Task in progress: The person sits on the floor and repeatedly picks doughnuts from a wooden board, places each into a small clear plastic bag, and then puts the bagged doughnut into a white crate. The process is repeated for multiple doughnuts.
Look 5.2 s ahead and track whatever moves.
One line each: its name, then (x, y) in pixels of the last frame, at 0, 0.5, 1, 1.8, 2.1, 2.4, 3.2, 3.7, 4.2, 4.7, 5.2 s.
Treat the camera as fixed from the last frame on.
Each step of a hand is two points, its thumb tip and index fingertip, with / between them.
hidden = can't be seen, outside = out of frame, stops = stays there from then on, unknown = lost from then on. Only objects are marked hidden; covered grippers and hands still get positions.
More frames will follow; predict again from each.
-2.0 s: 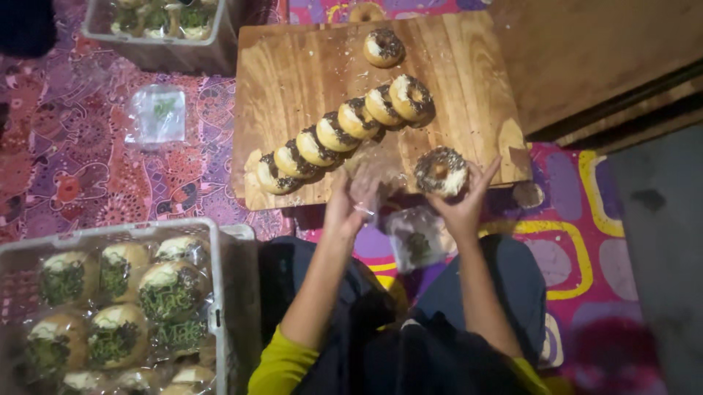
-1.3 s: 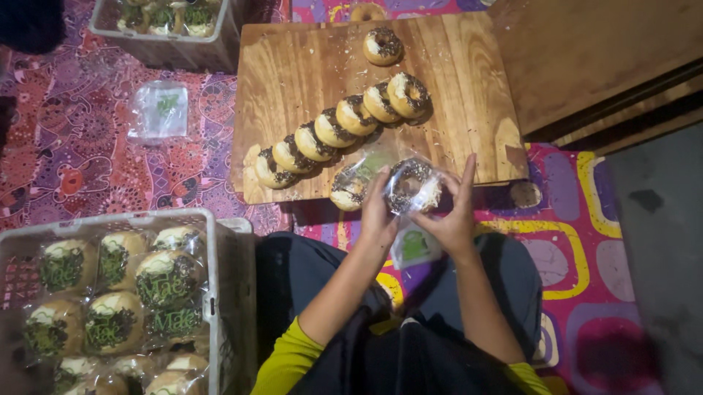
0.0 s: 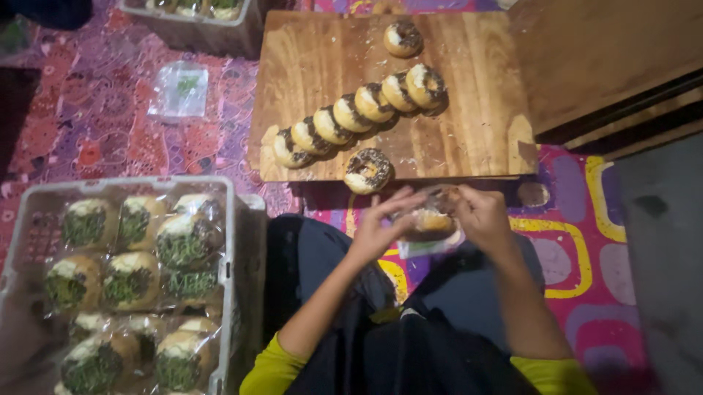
chocolate and cheese doughnut: (431, 223) (402, 265) (373, 265) (320, 268) (326, 283) (277, 263) (186, 321) stops
chocolate and cheese doughnut: (368, 170) (368, 170) (368, 170) (368, 170) (368, 170) (368, 170) (368, 170) (368, 170) (368, 170) (368, 170) (393, 167)
clear bag with green logo: (431, 215) (404, 256) (372, 260) (320, 268) (326, 283) (276, 264) (186, 321) stops
clear bag with green logo: hidden hidden hidden hidden hidden hidden (411, 225) (414, 238) (374, 232) (307, 237) (317, 200)
left hand: (414, 220)/(412, 195) (397, 248)/(401, 236) (340, 242)/(370, 232) (304, 292)/(305, 292) (305, 294)/(310, 285) (292, 306)/(306, 294) (376, 234)/(377, 228) (401, 251)/(395, 223) (355, 222)/(372, 224) (292, 225)/(308, 215) (289, 200)/(319, 187)
right hand: (447, 193)/(445, 188) (456, 220)/(460, 213) (374, 275)/(360, 252) (337, 262)/(341, 260) (332, 294)/(319, 277) (280, 266)/(272, 240) (446, 219)/(446, 213) (406, 229)/(412, 221) (382, 271)/(374, 244) (388, 187)/(437, 148) (386, 196)/(433, 143)

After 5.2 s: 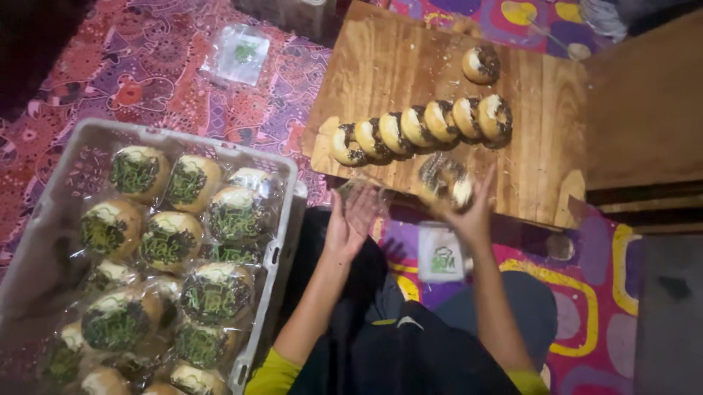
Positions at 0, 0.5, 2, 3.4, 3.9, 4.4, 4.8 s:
chocolate and cheese doughnut: (445, 182) (437, 236) (416, 278) (338, 249) (338, 263) (355, 275) (217, 370)
clear bag with green logo: (362, 197) (389, 211) (418, 272) (338, 250) (338, 263) (352, 277) (216, 371)
left hand: (332, 192)/(363, 184) (384, 212)/(397, 199) (401, 247)/(410, 248) (315, 262)/(321, 258) (323, 279)/(320, 273) (315, 296)/(330, 281) (337, 286)/(349, 275)
right hand: (432, 209)/(493, 168) (431, 264)/(506, 217) (445, 252)/(441, 240) (365, 244)/(360, 240) (364, 270)/(371, 261) (356, 291)/(353, 255) (266, 349)/(247, 327)

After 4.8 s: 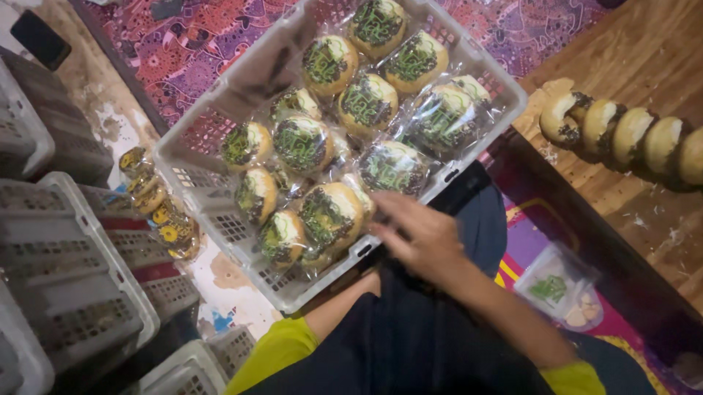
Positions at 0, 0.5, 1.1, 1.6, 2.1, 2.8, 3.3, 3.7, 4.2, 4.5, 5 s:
chocolate and cheese doughnut: outside outside outside outside outside outside (644, 317) (625, 315) (594, 295) (579, 271) (534, 225)
clear bag with green logo: hidden (546, 287) (539, 296) (552, 279) (502, 205) (538, 204) (581, 225) (604, 262) (605, 280) (578, 263) (537, 226)
left hand: (434, 236)/(449, 236) (505, 257)/(511, 258) (502, 284)/(531, 257) (549, 259)/(548, 234) (493, 194)/(508, 206) (522, 190)/(539, 201) (568, 202)/(588, 211) (597, 249)/(613, 242) (600, 256)/(612, 260) (585, 253)/(597, 262) (538, 224)/(547, 227)
right hand: (385, 231)/(386, 201) (550, 327)/(553, 320) (540, 266)/(549, 266) (554, 276)/(562, 258) outside (674, 303)/outside (603, 309)/outside (594, 315)/outside (566, 287)/(697, 335) (555, 288)/(668, 287) (558, 284)/(632, 282)

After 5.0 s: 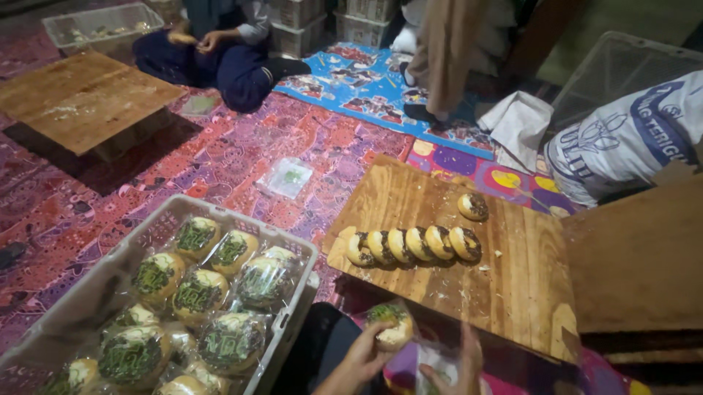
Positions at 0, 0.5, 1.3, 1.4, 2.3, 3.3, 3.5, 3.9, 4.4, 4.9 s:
chocolate and cheese doughnut: (390, 326) (411, 372) (390, 360) (368, 332) (371, 370) (361, 371) (382, 329) (232, 270) (218, 261) (218, 261)
clear bag with green logo: (390, 326) (411, 367) (390, 356) (370, 327) (370, 366) (361, 371) (382, 329) (232, 270) (218, 261) (218, 261)
clear bag with green logo: hidden hidden hidden hidden hidden hidden hidden hidden (445, 365) (440, 393)
left hand: (389, 323)/(398, 323) (398, 346)/(403, 345) (382, 335)/(389, 330) (360, 315)/(368, 313) (348, 335)/(356, 332) (327, 374)/(337, 371) (300, 379)/(314, 368) (331, 379)/(339, 371) (368, 366)/(376, 362) outside/(428, 357)
right hand: (426, 364)/(458, 329) (438, 346)/(434, 344) (489, 362)/(500, 352) (483, 391)/(494, 366) (387, 335)/(377, 336) (367, 387)/(354, 358) (373, 342)/(375, 317) (246, 261)/(249, 236) (468, 356)/(467, 353) (429, 366)/(436, 360)

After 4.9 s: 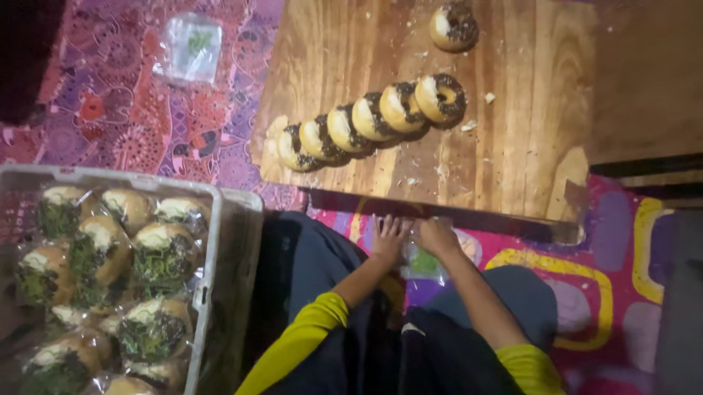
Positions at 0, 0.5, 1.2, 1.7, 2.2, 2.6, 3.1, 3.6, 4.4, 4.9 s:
chocolate and cheese doughnut: (440, 99) (440, 99) (471, 148) (472, 180) (405, 251) (386, 219) (389, 287) (368, 302) (347, 284) (313, 254)
clear bag with green logo: (424, 257) (382, 216) (321, 222) (346, 205) (382, 225) (386, 220) (389, 277) (367, 300) (346, 282) (313, 254)
left hand: (407, 263)/(410, 222) (370, 208)/(387, 214) (310, 215)/(325, 208) (326, 203)/(348, 197) (364, 223)/(377, 215) (390, 226)/(400, 218) (369, 262)/(377, 263) (350, 284)/(360, 281) (309, 269)/(327, 262) (290, 284)/(292, 278)
right hand: (409, 238)/(417, 228) (385, 265)/(384, 244) (452, 163)/(521, 134) (448, 195)/(523, 191) (390, 285)/(472, 257) (402, 272)/(451, 243) (407, 266)/(404, 256) (440, 268)/(445, 259) (350, 275)/(340, 257) (338, 257)/(335, 254)

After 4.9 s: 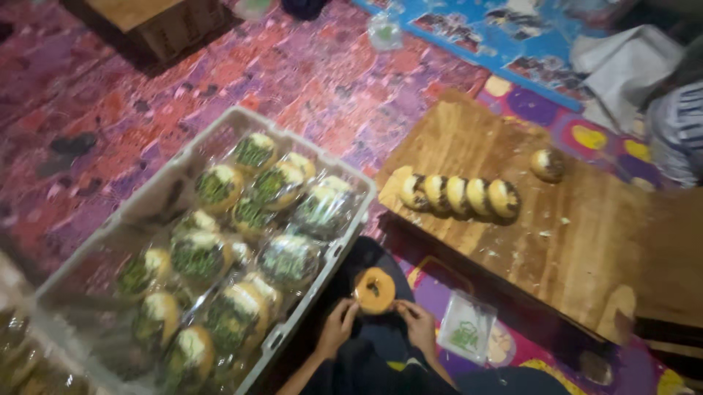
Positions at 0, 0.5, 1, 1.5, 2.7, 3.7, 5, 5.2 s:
chocolate and cheese doughnut: (375, 291) (382, 299) (355, 251) (192, 258) stops
chocolate and cheese doughnut: (503, 199) (503, 199) (503, 199) (503, 199) (503, 199) (536, 251) (479, 293) (456, 272)
clear bag with green logo: (375, 291) (382, 299) (353, 252) (192, 258) stops
clear bag with green logo: (467, 327) (467, 327) (467, 327) hidden (469, 335) (389, 269) (468, 278) (456, 270)
left hand: (355, 301)/(356, 299) (364, 311)/(367, 311) (359, 317)/(372, 314) (350, 319)/(358, 315) (448, 329)/(455, 292) (379, 247)/(393, 249) (464, 276)/(467, 273) (461, 276)/(467, 275)
right hand: (400, 303)/(396, 300) (400, 325)/(408, 300) (367, 252)/(364, 225) (254, 269)/(246, 240) (460, 324)/(461, 317) (522, 258)/(571, 245) (461, 306)/(537, 291) (467, 308)/(523, 289)

